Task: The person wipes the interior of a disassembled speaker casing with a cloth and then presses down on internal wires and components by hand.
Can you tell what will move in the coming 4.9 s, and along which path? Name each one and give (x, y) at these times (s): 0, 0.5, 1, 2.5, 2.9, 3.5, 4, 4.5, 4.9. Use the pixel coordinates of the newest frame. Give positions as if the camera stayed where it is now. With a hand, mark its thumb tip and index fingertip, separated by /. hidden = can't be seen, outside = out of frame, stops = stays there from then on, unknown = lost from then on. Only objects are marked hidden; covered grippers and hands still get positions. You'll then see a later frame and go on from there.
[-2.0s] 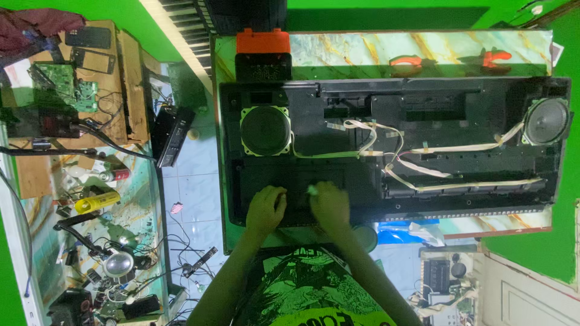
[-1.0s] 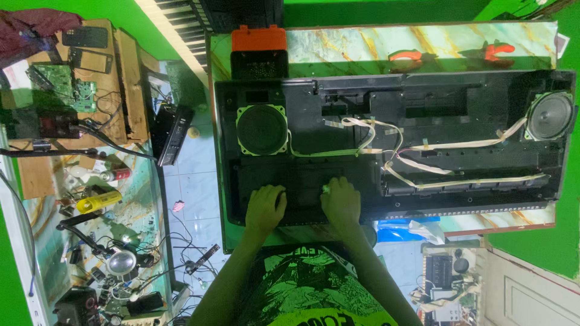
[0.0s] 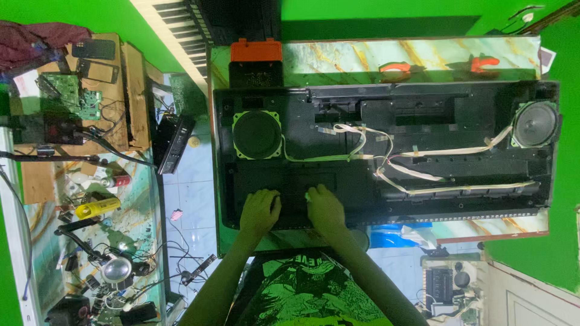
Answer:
small white cloth: (307, 196) (304, 201) (279, 198) (274, 178) (271, 173) (296, 169) (276, 171) (284, 171) (278, 171)
left hand: (278, 200)/(278, 195) (279, 198)/(278, 193) (273, 195)/(272, 188) (267, 185)/(266, 179) (266, 183)/(265, 177) (271, 180)/(270, 175) stops
right hand: (311, 204)/(312, 195) (304, 206)/(305, 195) (284, 207)/(282, 202) (279, 184)/(275, 179) (278, 183)/(271, 172) (299, 175)/(294, 169) (279, 180)/(275, 174) (288, 178)/(284, 170) (280, 180)/(280, 171)

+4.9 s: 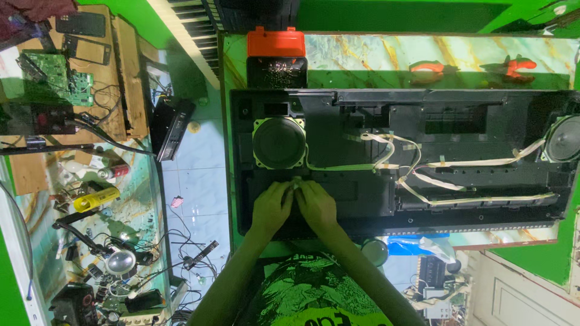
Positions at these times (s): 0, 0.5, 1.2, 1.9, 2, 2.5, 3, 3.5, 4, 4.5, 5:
small white cloth: (296, 181) (305, 184) (284, 181) (292, 180) (289, 181) (271, 182) (275, 180) (267, 200) (266, 189) (270, 197) (273, 189)
left hand: (290, 192)/(289, 183) (291, 192)/(291, 185) (280, 191)/(279, 187) (278, 194)/(277, 188) (275, 194)/(273, 187) (262, 196)/(259, 187) (259, 194)/(256, 185) (258, 196)/(258, 187) (260, 197)/(258, 188) (262, 197)/(260, 187) (263, 199)/(262, 190)
right hand: (299, 190)/(299, 181) (306, 188)/(310, 181) (289, 193)/(286, 186) (295, 186)/(298, 181) (293, 186)/(295, 184) (275, 187)/(274, 181) (277, 187)/(280, 180) (269, 208)/(269, 203) (268, 197)/(272, 194) (273, 201)/(276, 197) (275, 196)/(272, 188)

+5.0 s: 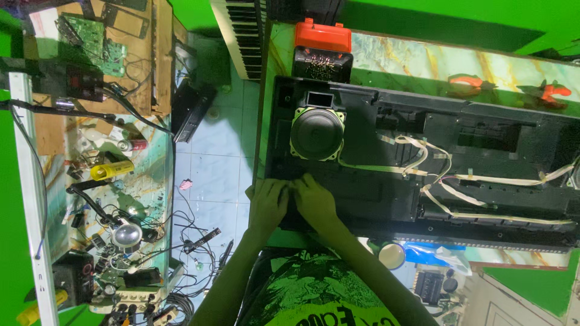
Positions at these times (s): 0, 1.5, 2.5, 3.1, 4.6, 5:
small white cloth: (295, 184) (300, 184) (300, 204) (296, 206) (305, 197) (323, 180)
left hand: (286, 192)/(286, 183) (294, 191)/(292, 184) (293, 191)/(295, 181) (291, 191)/(293, 183) (298, 195)/(299, 188) (303, 196)/(304, 190)
right hand: (296, 191)/(294, 183) (305, 192)/(304, 182) (304, 210)/(303, 203) (295, 215)/(296, 208) (310, 206)/(310, 196) (326, 187)/(328, 181)

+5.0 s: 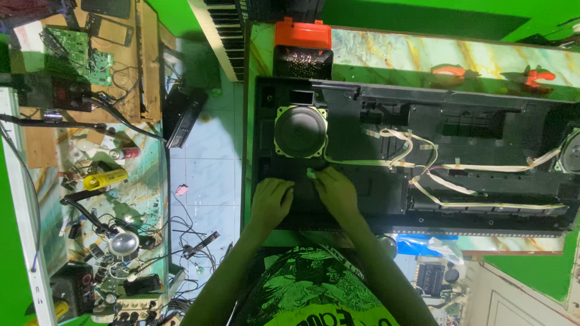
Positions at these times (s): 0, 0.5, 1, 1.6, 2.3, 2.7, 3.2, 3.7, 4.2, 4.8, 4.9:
small white cloth: (311, 173) (306, 189) (303, 205) (306, 199) (309, 193) (308, 200) (305, 202) (308, 200) (302, 196) (327, 185) (327, 186)
left hand: (291, 190)/(292, 183) (294, 195)/(296, 187) (296, 197)/(298, 188) (300, 196)/(301, 186) (303, 193)/(303, 182) (303, 194)/(305, 183) (302, 194)/(303, 184) (297, 196)/(299, 188) (300, 196)/(299, 187) (305, 192)/(305, 184) (306, 192)/(306, 183)
right hand: (314, 180)/(316, 174) (311, 193)/(313, 191) (312, 212)/(306, 205) (312, 203)/(309, 196) (312, 202)/(315, 195) (310, 202)/(311, 196) (308, 204)/(310, 198) (312, 204)/(313, 195) (304, 204)/(304, 197) (328, 187)/(330, 186) (328, 187)/(330, 185)

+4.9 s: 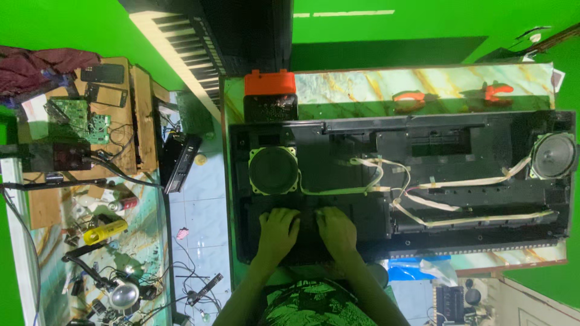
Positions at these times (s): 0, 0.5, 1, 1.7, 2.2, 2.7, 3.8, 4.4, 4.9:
small white cloth: (318, 213) (307, 213) (303, 212) (296, 221) (297, 227) (285, 229) (266, 211) (263, 203) (262, 203)
left hand: (297, 221)/(297, 212) (295, 218)/(297, 212) (293, 219)/(294, 211) (287, 231)/(287, 225) (282, 230)/(283, 224) (270, 232)/(271, 225) (257, 217)/(255, 209) (256, 215)/(256, 205) (257, 216)/(258, 205)
right hand: (319, 214)/(321, 212) (308, 216)/(310, 210) (306, 213)/(306, 207) (302, 229)/(300, 225) (299, 237)/(301, 230) (287, 238)/(286, 234) (275, 219)/(266, 213) (271, 212)/(263, 207) (271, 212)/(263, 206)

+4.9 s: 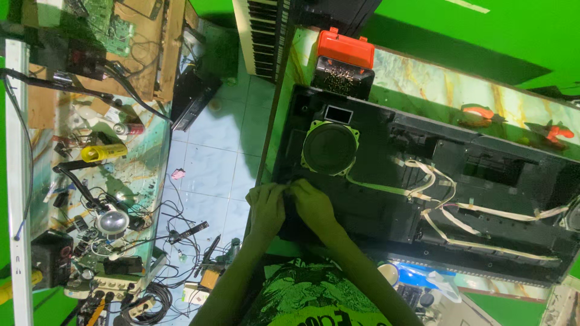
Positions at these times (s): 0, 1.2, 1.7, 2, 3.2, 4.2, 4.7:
small white cloth: (289, 185) (297, 204) (303, 204) (300, 221) (291, 215) (290, 215) (304, 223)
left hand: (281, 196)/(285, 186) (287, 216)/(288, 209) (287, 215)/(290, 209) (285, 216)/(290, 210) (278, 218)/(285, 211) stops
right hand: (296, 196)/(290, 189) (301, 212)/(299, 207) (307, 211)/(305, 205) (303, 228)/(300, 225) (295, 224)/(289, 216) (293, 222)/(292, 219) (306, 229)/(306, 226)

